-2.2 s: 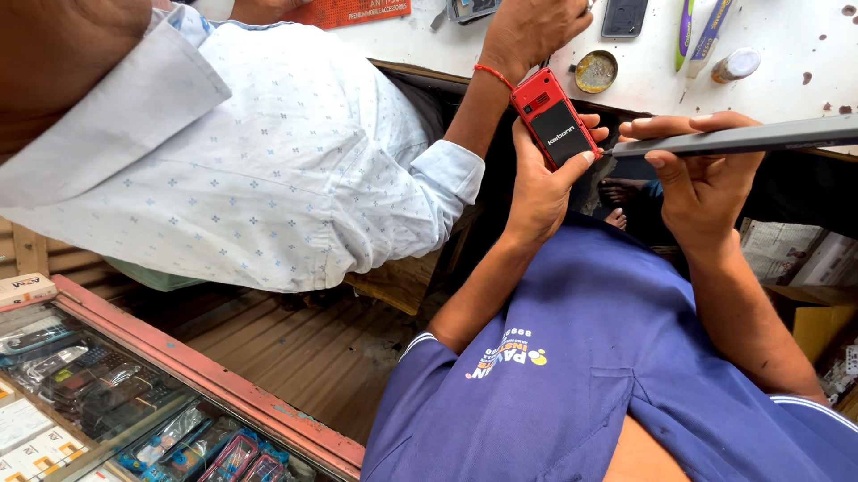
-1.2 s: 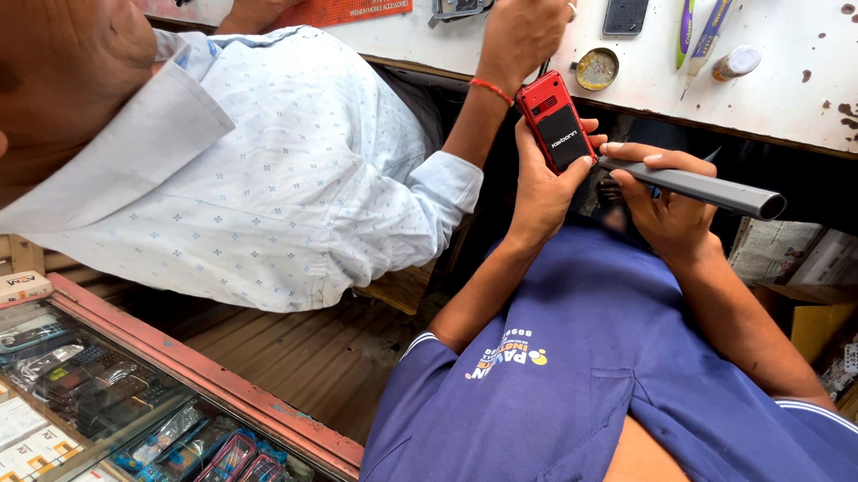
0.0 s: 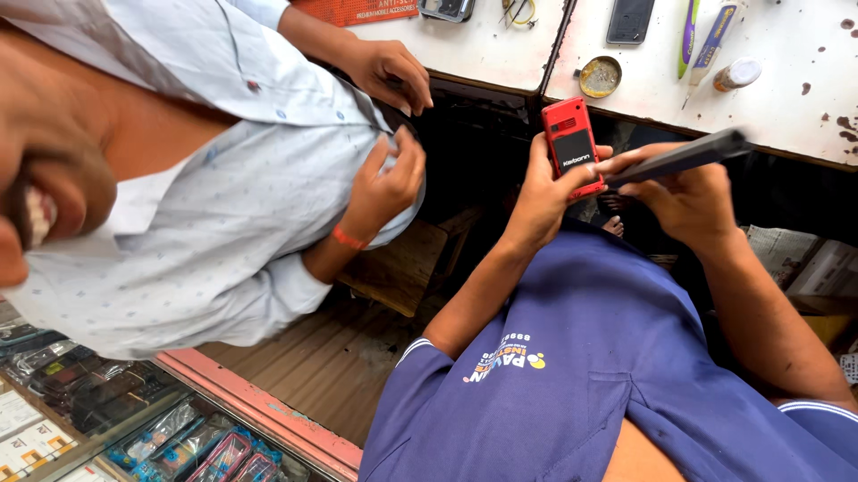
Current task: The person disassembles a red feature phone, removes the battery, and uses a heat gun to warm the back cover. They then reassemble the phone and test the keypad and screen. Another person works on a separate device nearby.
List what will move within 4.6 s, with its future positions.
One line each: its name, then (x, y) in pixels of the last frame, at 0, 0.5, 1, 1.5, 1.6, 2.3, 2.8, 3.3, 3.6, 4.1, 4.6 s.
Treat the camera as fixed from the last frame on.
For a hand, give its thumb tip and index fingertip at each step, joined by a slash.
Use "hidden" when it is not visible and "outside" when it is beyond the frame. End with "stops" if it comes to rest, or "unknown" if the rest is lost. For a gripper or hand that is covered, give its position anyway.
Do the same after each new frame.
red feature phone: (572, 147) (570, 178) (569, 186) (562, 180) (564, 181) (563, 187) (583, 192) (593, 200) (593, 204) stops
grey electric screwdriver: (677, 159) (711, 1) (694, 1) (709, 3) (692, 11) (627, 5) (667, 68) (643, 115) (670, 115) (756, 164) (756, 167)
left hand: (588, 165)/(575, 129) (572, 153)/(564, 123) (570, 154)/(564, 127) (565, 142)/(565, 123) (563, 142)/(572, 126) (536, 144)/(569, 132) (554, 142)/(607, 131) (566, 147)/(622, 142) (565, 149)/(625, 147) stops
right hand: (627, 177)/(632, 158) (692, 5)/outside (673, 14)/outside (681, 25)/(683, 22) (674, 31)/(672, 31) (640, 44)/(660, 50) (636, 128)/(636, 125) (622, 155)/(628, 148) (639, 159)/(634, 146) (697, 174)/(753, 145) (677, 175)/(735, 154)

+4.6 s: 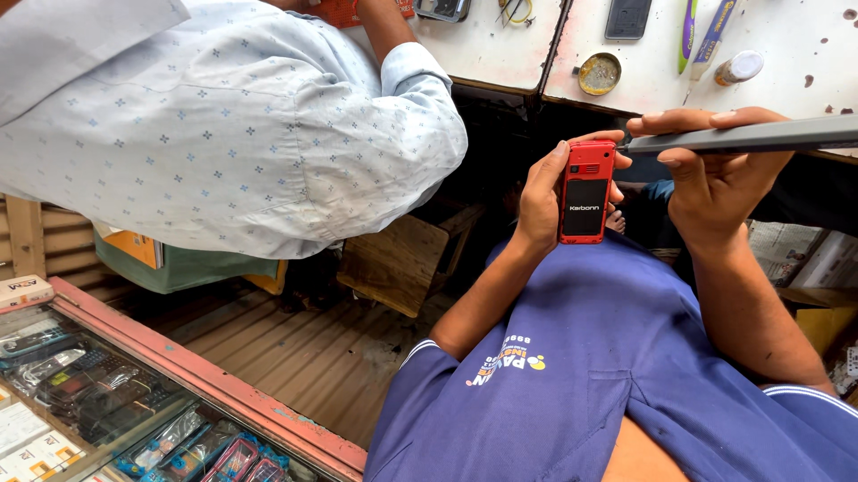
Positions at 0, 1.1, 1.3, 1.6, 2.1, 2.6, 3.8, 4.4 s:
red feature phone: (586, 191) (583, 194) (583, 195) (585, 197) (590, 198) (602, 198) (593, 205) (586, 217)
grey electric screwdriver: (745, 137) (717, 167) (715, 164) (716, 163) (710, 153) (748, 155) (716, 154) (676, 152)
left hand: (557, 138)/(615, 132) (557, 143)/(608, 137) (558, 144)/(609, 138) (560, 144)/(609, 141) (570, 143)/(616, 141) (586, 142)/(628, 144) (575, 150)/(611, 173) (574, 161)/(605, 185)
right hand: (669, 150)/(724, 126) (629, 163)/(681, 141) (629, 163)/(678, 140) (626, 166)/(673, 142) (640, 163)/(664, 134) (646, 170)/(698, 136) (615, 159)/(656, 145) (602, 167)/(634, 153)

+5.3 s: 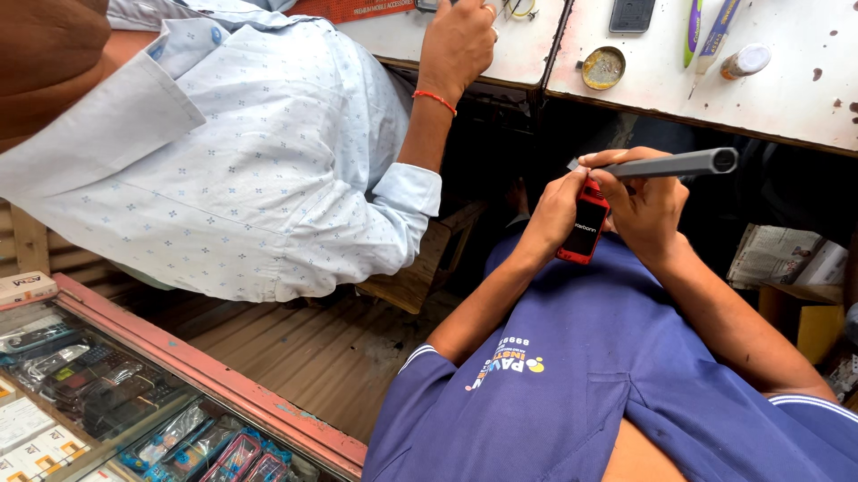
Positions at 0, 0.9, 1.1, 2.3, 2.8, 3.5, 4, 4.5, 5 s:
red feature phone: (585, 222) (541, 180) (545, 171) (607, 162) (657, 186) (682, 211) (653, 208) (645, 217) (650, 216)
grey electric screwdriver: (664, 165) outside (685, 24) stops
black phone back cover: (631, 13) (631, 13) outside hidden hidden hidden hidden hidden hidden
left hand: (577, 166)/(603, 189) (530, 158)/(526, 133) (541, 155)/(524, 125) (604, 144)/(596, 110) (648, 160)/(653, 133) (677, 199)/(685, 152) (642, 202)/(652, 156) (637, 209)/(647, 156) (645, 207)/(655, 157)
right hand: (594, 171)/(620, 153) (628, 26)/outside (612, 19)/outside (612, 207)/(617, 145) (638, 237)/(671, 188) (639, 238)/(679, 215) (632, 239)/(647, 209) (654, 244)/(637, 213) (660, 242)/(644, 211)

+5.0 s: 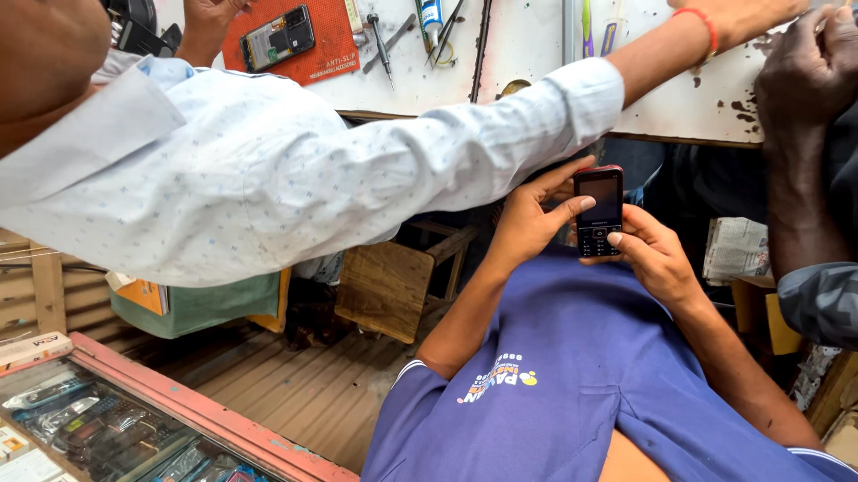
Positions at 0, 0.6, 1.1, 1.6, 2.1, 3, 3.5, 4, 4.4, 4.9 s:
red feature phone: (599, 212) (600, 201) (581, 196) (575, 188) (563, 192) (572, 180) (575, 180) (577, 179) (578, 175) (576, 161)
left hand: (590, 204)/(591, 158) (590, 191)/(584, 148) (571, 188)/(563, 149) (563, 217)/(544, 140) (542, 230)/(532, 148) (551, 219)/(547, 135) (553, 216)/(549, 133) (557, 215)/(552, 131) (558, 211)/(549, 129) (555, 202)/(545, 114)
right hand: (614, 235)/(596, 209) (614, 224)/(594, 200) (599, 219)/(578, 196) (575, 221)/(595, 148) (563, 226)/(580, 149) (572, 215)/(596, 141) (575, 212)/(597, 139) (578, 213)/(598, 139) (576, 209)/(599, 134) (586, 200)/(604, 119)

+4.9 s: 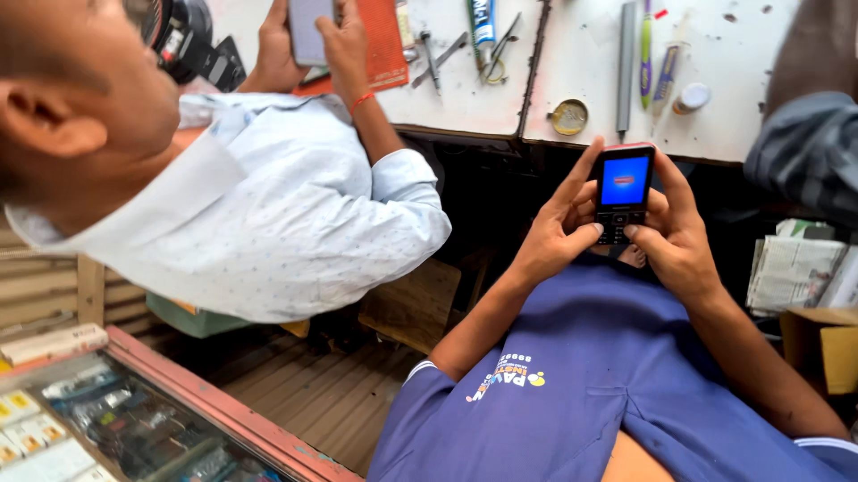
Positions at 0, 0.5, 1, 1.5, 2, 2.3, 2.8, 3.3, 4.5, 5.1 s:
left hand: (597, 234)/(592, 143) (603, 232)/(597, 136) (602, 234)/(595, 140) (602, 236)/(600, 141) (604, 241)/(601, 140) (603, 241)/(600, 139) (608, 246)/(600, 143) (601, 247)/(600, 144) (607, 240)/(600, 147) (612, 223)/(600, 149)

